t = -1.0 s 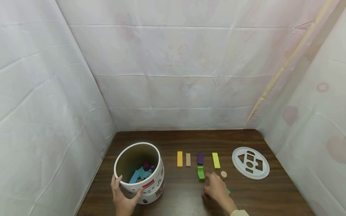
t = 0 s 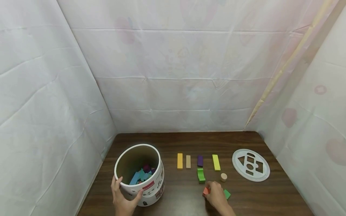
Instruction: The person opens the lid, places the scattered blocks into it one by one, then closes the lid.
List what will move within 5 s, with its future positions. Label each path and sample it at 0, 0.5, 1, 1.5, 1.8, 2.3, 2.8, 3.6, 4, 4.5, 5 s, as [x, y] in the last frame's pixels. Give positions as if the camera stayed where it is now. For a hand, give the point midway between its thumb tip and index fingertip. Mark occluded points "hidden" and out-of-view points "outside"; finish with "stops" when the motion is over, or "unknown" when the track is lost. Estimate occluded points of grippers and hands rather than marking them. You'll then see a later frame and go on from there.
orange-red block: [207, 191] [206, 191] [206, 191] [206, 185] [206, 182] [205, 179] [204, 176] [198, 169] [196, 167] [192, 163] [186, 160]
right hand: [206, 195] [206, 195] [205, 195] [204, 189] [204, 186] [204, 182] [202, 179] [197, 172] [194, 169] [189, 165] [183, 163]

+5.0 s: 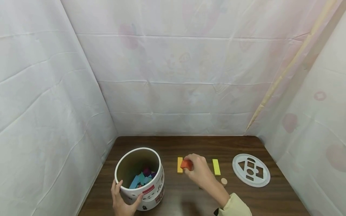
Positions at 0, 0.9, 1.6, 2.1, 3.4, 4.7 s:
orange-red block: [187, 164] [168, 161] [154, 164] [151, 169] hidden hidden
right hand: [184, 167] [165, 163] [150, 166] [147, 170] [180, 175] [202, 184]

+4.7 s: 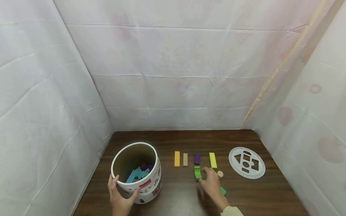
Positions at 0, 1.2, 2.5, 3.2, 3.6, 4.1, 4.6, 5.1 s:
light green arch block: [198, 172] [198, 172] [200, 177] [200, 179] [199, 179] [196, 175] [194, 172] [192, 168]
right hand: [199, 177] [197, 179] [202, 179] [202, 180] [200, 179] [197, 176] [196, 172] [194, 168]

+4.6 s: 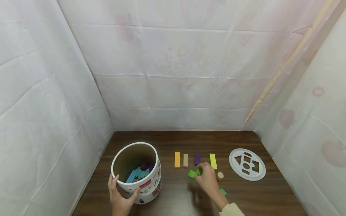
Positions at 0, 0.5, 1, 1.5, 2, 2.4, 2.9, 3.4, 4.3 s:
light green arch block: [195, 173] [193, 169] [190, 165] [186, 163] [180, 160] [172, 157] [157, 158] [147, 163] [149, 167]
right hand: [196, 173] [194, 169] [190, 165] [186, 162] [181, 160] [171, 157] [155, 157] [144, 163] [146, 164]

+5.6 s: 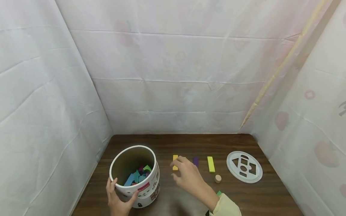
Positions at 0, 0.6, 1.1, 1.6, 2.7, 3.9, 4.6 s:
green cube block: [220, 194] hidden hidden hidden [220, 193] [219, 195] [214, 188]
right hand: [170, 173] [186, 177] [197, 181] [207, 184] [220, 195] [220, 199] [214, 192]

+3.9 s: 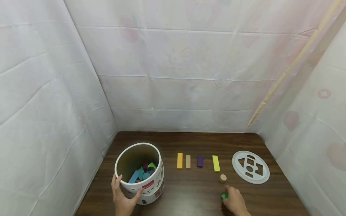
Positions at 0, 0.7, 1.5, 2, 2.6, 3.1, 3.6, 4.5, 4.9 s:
green cube block: [224, 196] [220, 188] [209, 176] [204, 172] [195, 165] [186, 160] [174, 158] [154, 156] hidden
right hand: [225, 199] [219, 192] [208, 179] [202, 174] [193, 168] [184, 163] [172, 161] [151, 159] [147, 163]

